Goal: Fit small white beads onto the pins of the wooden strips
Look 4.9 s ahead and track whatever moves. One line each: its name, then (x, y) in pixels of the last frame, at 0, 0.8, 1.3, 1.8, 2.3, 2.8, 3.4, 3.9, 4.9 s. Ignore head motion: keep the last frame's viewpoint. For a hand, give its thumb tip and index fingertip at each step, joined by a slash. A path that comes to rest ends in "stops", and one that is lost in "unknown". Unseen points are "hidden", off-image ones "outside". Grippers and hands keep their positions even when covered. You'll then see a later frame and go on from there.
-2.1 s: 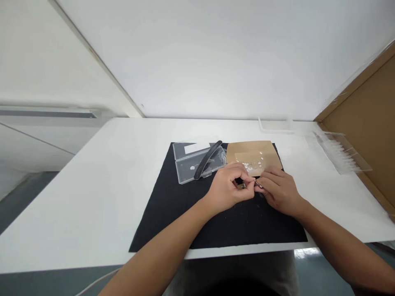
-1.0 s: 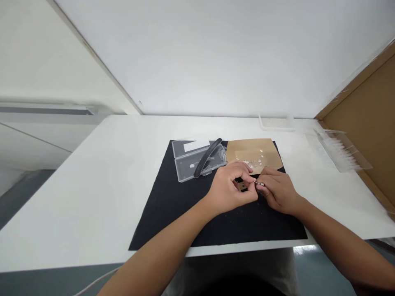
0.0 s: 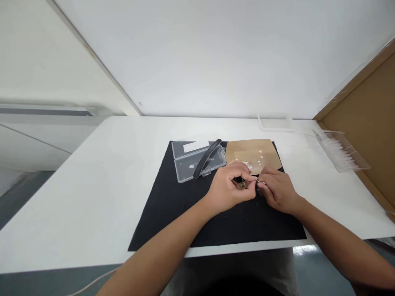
right hand: (259, 184)/(260, 191) (257, 186)/(260, 193) (258, 186)/(259, 192) (258, 184)/(260, 191) (256, 186)/(257, 192) (256, 185)/(258, 192) (260, 182)/(261, 192) (260, 187)/(260, 193) (262, 182)/(255, 183)

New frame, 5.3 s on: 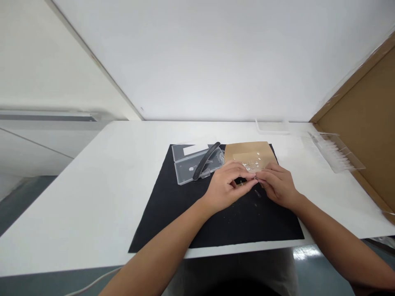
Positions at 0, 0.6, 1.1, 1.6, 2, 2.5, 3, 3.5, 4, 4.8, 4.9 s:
left hand: (257, 183)/(257, 179) (256, 181)/(256, 181) (254, 182)/(256, 181) (251, 181)/(254, 181) (251, 180)/(254, 181) (250, 180)/(252, 182) (248, 189)/(247, 187) (256, 186)/(250, 187) (256, 183)/(252, 185) (257, 184)/(256, 183) (257, 184)/(257, 184)
right hand: (259, 179)/(253, 179) (259, 182)/(256, 185) (258, 180)/(253, 186) (256, 180)/(254, 188) (256, 180)/(254, 189) (255, 180)/(253, 188) (253, 182)/(253, 191) (255, 181)/(255, 192) stops

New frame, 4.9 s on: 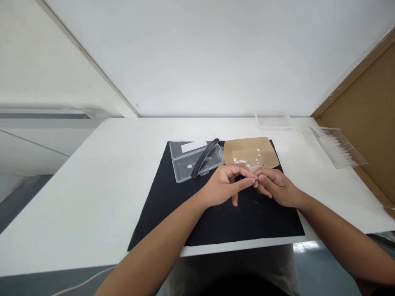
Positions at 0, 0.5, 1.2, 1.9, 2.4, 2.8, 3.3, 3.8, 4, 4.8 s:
clear artificial nail tip: (256, 178) (257, 185) (255, 184) (257, 172) (255, 171) (252, 178) (250, 181) (249, 183) (248, 183) (246, 187)
left hand: (257, 182)/(257, 181) (259, 188)/(258, 189) (257, 185)/(254, 188) (233, 160)/(235, 161) (238, 162)/(240, 158) (256, 184)/(254, 173) (253, 183)/(254, 178) (251, 185)/(251, 182) (251, 186)/(250, 183) (248, 188)/(244, 187)
right hand: (258, 177)/(256, 189) (257, 184)/(255, 192) (255, 186)/(252, 192) (256, 174)/(251, 173) (255, 172)/(249, 170) (252, 181)/(244, 179) (250, 186)/(250, 186) (254, 187)/(252, 182) (252, 186)/(252, 180) (247, 191)/(250, 188)

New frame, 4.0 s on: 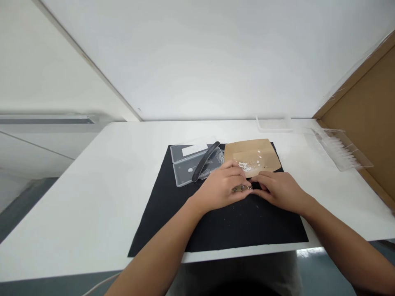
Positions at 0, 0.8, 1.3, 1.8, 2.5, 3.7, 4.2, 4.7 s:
clear artificial nail tip: hidden hidden hidden (247, 190) (248, 191) (256, 196) hidden hidden
left hand: (252, 190)/(251, 187) (249, 192)/(245, 191) (248, 194)/(245, 192) (243, 197)/(241, 190) (243, 196)/(241, 190) (247, 199)/(243, 191) (248, 197)/(243, 190) (252, 200)/(244, 188)
right hand: (253, 190)/(253, 184) (248, 195)/(251, 191) (252, 198)/(252, 192) (251, 194)/(249, 193) (250, 192)/(251, 193) (259, 196)/(262, 195) (260, 206)/(258, 201) (259, 206)/(257, 200)

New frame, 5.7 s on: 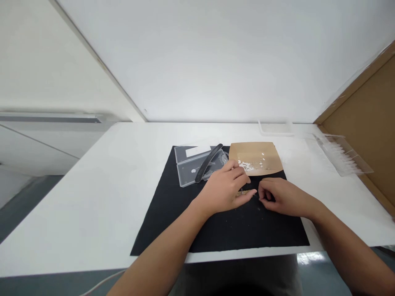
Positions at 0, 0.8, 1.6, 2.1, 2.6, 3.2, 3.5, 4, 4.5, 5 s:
black curved nail file: (207, 161) (207, 161) (207, 161) (207, 161) (207, 161) (207, 161) (207, 161) (208, 160) (210, 157) (245, 157)
clear artificial nail tip: hidden hidden hidden hidden hidden hidden hidden hidden (261, 181) (267, 168)
left hand: (254, 191)/(248, 184) (252, 184)/(245, 183) (242, 169)/(236, 174) (229, 160)/(228, 167) (227, 159)/(225, 165) (220, 159)/(220, 163) (216, 161)/(213, 161) (217, 161)/(211, 161) (210, 161)/(208, 161) (235, 165)/(235, 159)
right hand: (265, 202)/(264, 201) (260, 196)/(257, 195) (266, 199)/(255, 195) (265, 198)/(255, 197) (262, 197)/(255, 195) (261, 201)/(259, 195) (261, 201)/(263, 198) (261, 194)/(265, 197) (264, 182)/(266, 185) (268, 172)/(268, 169)

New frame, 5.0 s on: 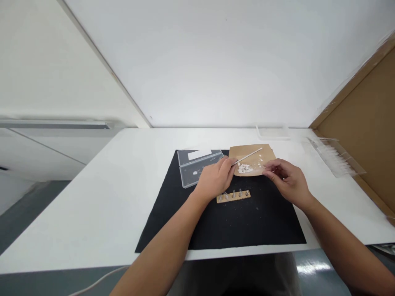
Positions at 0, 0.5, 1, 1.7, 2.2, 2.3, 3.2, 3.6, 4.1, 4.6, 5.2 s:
black curved nail file: (243, 159) (250, 168) (258, 175) (260, 178) (256, 174) (255, 171) (251, 161) (250, 162) (253, 164) (252, 163) (251, 162)
clear artificial nail tip: (264, 169) (260, 177) (256, 183) (253, 184) (256, 179) (258, 175) (261, 162) (261, 161) (260, 161) (260, 157) (255, 161)
left hand: (234, 167)/(234, 161) (237, 178)/(250, 173) (251, 185)/(253, 180) (249, 182)/(244, 186) (247, 181)/(250, 179) (245, 180)/(253, 176) (246, 171)/(250, 160) (247, 172)/(249, 161) (250, 173)/(250, 169) (248, 172)/(247, 168) (247, 170)/(247, 167)
right hand: (264, 172)/(265, 170) (260, 180)/(272, 180) (255, 185)/(266, 183) (254, 186)/(252, 184) (259, 179)/(255, 178) (263, 176)/(256, 174) (264, 161)/(265, 164) (264, 160)/(264, 162) (262, 161)/(264, 165) (260, 158)/(264, 164) (255, 160)/(260, 166)

